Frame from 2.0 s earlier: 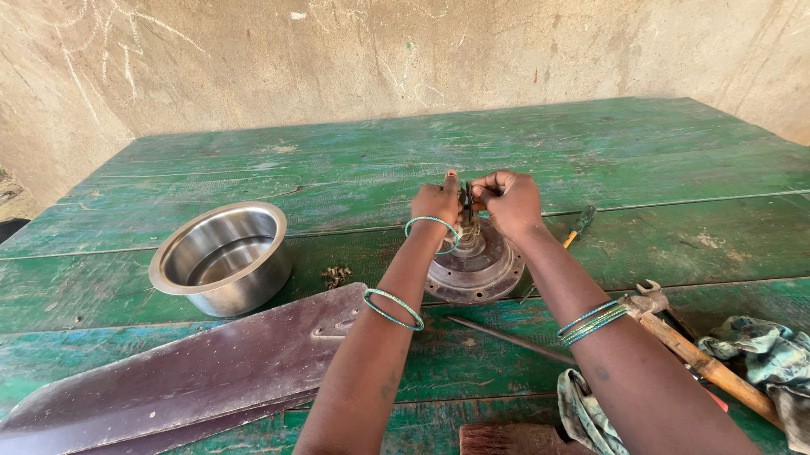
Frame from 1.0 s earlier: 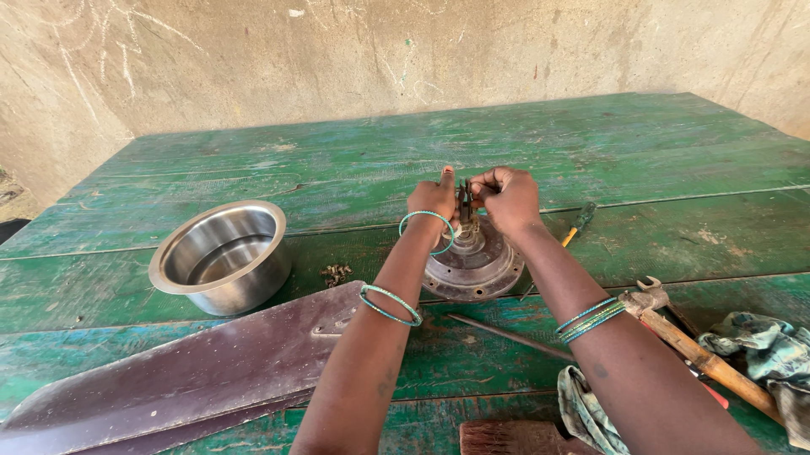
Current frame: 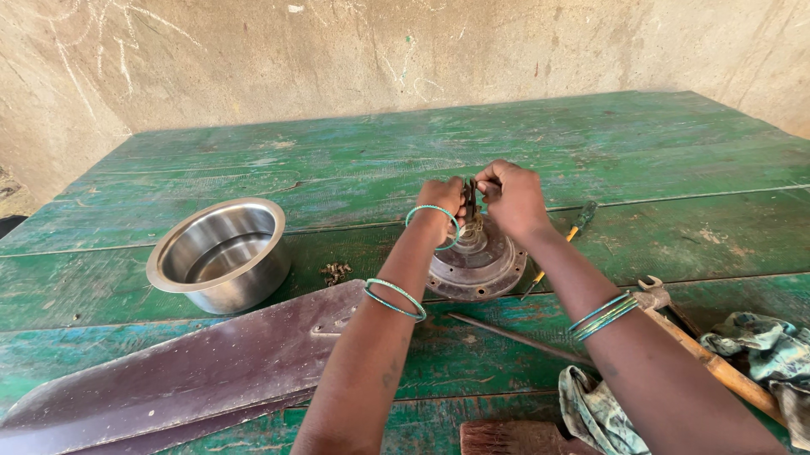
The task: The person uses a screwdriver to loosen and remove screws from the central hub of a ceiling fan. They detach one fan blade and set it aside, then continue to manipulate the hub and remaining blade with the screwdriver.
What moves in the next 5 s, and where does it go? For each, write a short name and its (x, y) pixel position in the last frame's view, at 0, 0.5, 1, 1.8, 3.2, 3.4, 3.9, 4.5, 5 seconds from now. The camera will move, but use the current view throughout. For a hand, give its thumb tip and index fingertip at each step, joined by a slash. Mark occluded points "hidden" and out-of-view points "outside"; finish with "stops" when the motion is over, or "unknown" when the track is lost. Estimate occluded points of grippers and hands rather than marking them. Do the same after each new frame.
small metal bolt: hidden hidden hidden (381, 224) (358, 262) stops
left hand: (460, 179)/(462, 198) (464, 183)/(466, 190) (453, 177)/(450, 194) (376, 227)/(368, 227) (347, 270)/(361, 256) (354, 267)/(360, 247) (454, 210)/(452, 204) stops
right hand: (485, 186)/(480, 178) (483, 186)/(481, 180) (488, 192)/(481, 184) (392, 230)/(394, 223) (364, 251)/(361, 243) (394, 203)/(390, 197) (487, 200)/(483, 196) (479, 209)/(478, 203) (482, 198)/(480, 201)

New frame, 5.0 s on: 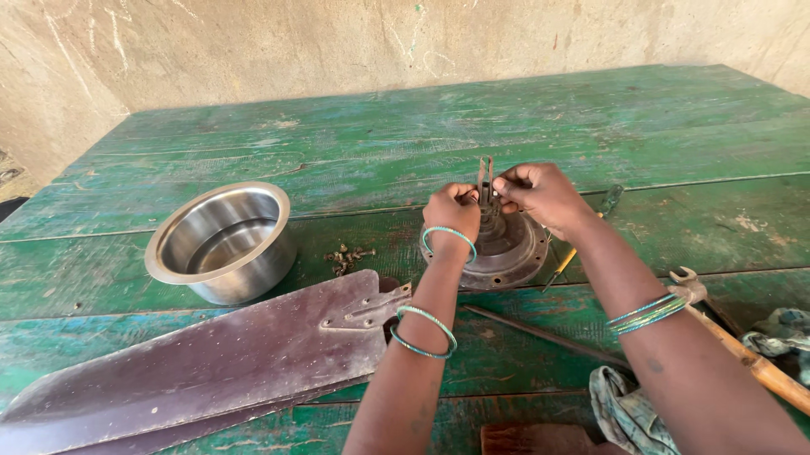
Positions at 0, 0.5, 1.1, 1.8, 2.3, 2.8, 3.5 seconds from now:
flat metal shackle plate: (491, 181) (487, 175) (490, 180) (491, 184) (492, 191) (489, 205) (492, 207)

